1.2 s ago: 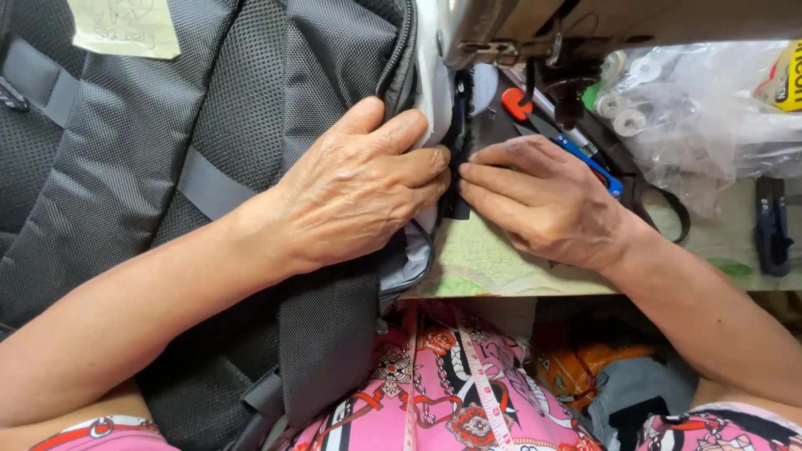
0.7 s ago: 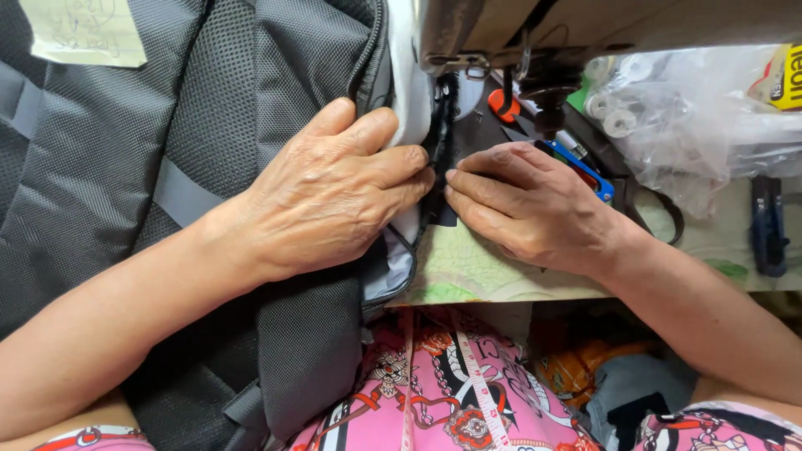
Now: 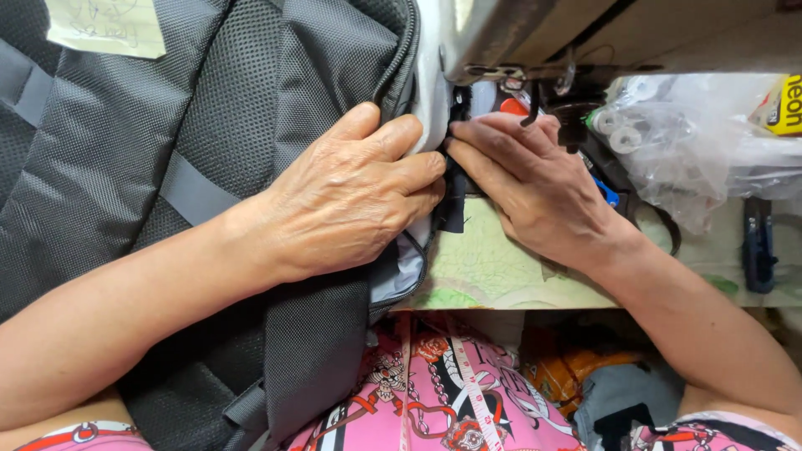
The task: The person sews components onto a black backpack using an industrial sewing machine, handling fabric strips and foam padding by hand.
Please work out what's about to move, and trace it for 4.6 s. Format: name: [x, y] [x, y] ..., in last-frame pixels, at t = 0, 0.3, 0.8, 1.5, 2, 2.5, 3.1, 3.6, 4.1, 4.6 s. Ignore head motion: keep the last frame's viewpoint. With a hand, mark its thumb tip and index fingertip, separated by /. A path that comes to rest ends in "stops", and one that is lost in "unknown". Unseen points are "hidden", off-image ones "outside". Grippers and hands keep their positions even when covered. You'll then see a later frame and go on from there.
black backpack: [207, 190] [201, 191] [199, 184] [198, 165] [196, 163] [206, 169] [207, 173] stops
black fabric strip: [455, 175] [450, 178] [450, 176] [452, 154] [452, 138] stops
left hand: [425, 201]/[415, 200] [425, 192]/[409, 196] [426, 187]/[413, 188] [425, 157]/[406, 166] [436, 145]/[418, 153] [424, 128]/[400, 159] [439, 136]/[408, 165] [436, 144]/[419, 160] [450, 147]/[427, 154] [460, 223]/[430, 180]
right hand: [486, 163]/[453, 144] [481, 170]/[447, 156] [470, 170]/[450, 157] [492, 151]/[454, 135] [524, 149]/[459, 117] [505, 143]/[446, 138] [484, 136]/[452, 149] [495, 138]/[459, 162] [500, 153]/[463, 165] [487, 149]/[458, 154]

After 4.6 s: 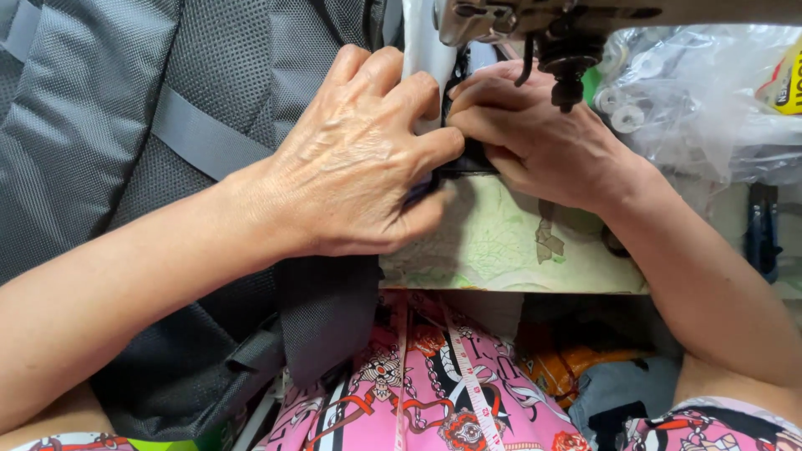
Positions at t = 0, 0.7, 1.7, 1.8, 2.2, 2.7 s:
black backpack: [204, 135] [231, 154] [217, 157] stops
left hand: [458, 195]/[429, 150] [433, 190]/[452, 153] [431, 188]/[438, 160] [433, 185]/[434, 164] [447, 174]/[432, 176] [443, 178]/[430, 182]
right hand: [489, 123]/[459, 128] [495, 120]/[464, 134] [457, 157]/[468, 152] [460, 151]/[468, 149] [514, 125]/[471, 106] [516, 119]/[463, 130]

